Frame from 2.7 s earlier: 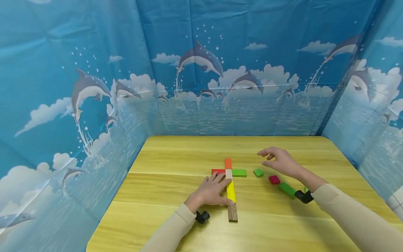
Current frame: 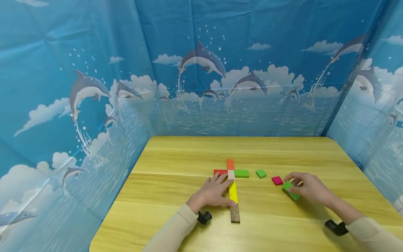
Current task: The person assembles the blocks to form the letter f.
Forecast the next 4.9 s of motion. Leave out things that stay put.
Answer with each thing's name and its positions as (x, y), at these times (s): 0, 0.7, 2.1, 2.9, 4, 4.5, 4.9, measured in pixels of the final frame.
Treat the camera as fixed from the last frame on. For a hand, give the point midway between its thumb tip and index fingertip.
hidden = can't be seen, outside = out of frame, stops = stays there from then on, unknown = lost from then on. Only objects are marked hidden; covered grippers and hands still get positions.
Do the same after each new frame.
long green rectangular block: (291, 191) (281, 177) (255, 158) (243, 155) (237, 155) stops
right hand: (291, 186) (283, 172) (261, 154) (250, 152) (245, 153) stops

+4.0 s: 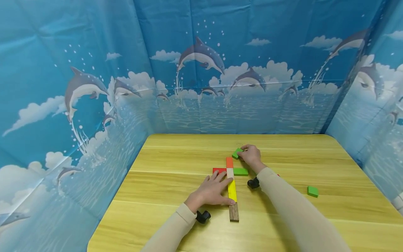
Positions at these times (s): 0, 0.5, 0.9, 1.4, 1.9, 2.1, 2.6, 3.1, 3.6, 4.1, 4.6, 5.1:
right hand: (245, 151) (243, 152) (242, 151) (242, 149) (246, 145) (249, 144) (256, 149) (262, 159) (264, 168) (264, 171) stops

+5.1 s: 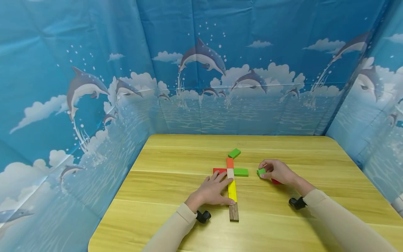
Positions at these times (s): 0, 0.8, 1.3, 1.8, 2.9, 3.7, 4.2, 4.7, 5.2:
small green square block: (261, 172) (261, 169) (258, 164) (253, 159) (246, 152) (245, 151) stops
right hand: (266, 172) (265, 168) (263, 162) (259, 157) (252, 152) (250, 151) (249, 150) (249, 150) (252, 148)

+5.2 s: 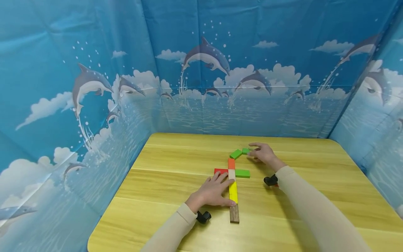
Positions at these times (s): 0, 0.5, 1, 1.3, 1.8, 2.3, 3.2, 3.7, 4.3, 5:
right hand: (255, 149) (260, 148) (267, 152) (273, 157) (284, 169) (283, 177) (282, 181) (281, 182) (278, 182) (276, 173)

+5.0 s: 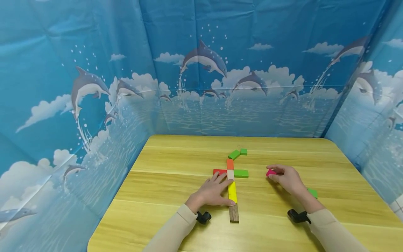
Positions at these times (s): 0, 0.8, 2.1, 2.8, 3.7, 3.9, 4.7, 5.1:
small magenta square block: (271, 173) (267, 163) (254, 155) stops
right hand: (274, 171) (269, 161) (259, 154) (259, 153) (258, 152) (258, 152) (263, 149) (270, 149)

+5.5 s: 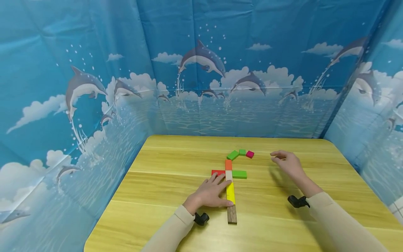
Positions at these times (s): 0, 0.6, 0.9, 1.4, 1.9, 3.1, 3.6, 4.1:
small green square block: (310, 195) (310, 195) (310, 195) (310, 195) (310, 191) (307, 194) (304, 192) (300, 188)
right hand: (277, 156) (295, 167) (302, 175) (305, 181) (307, 187) (305, 191) (304, 190) (300, 186)

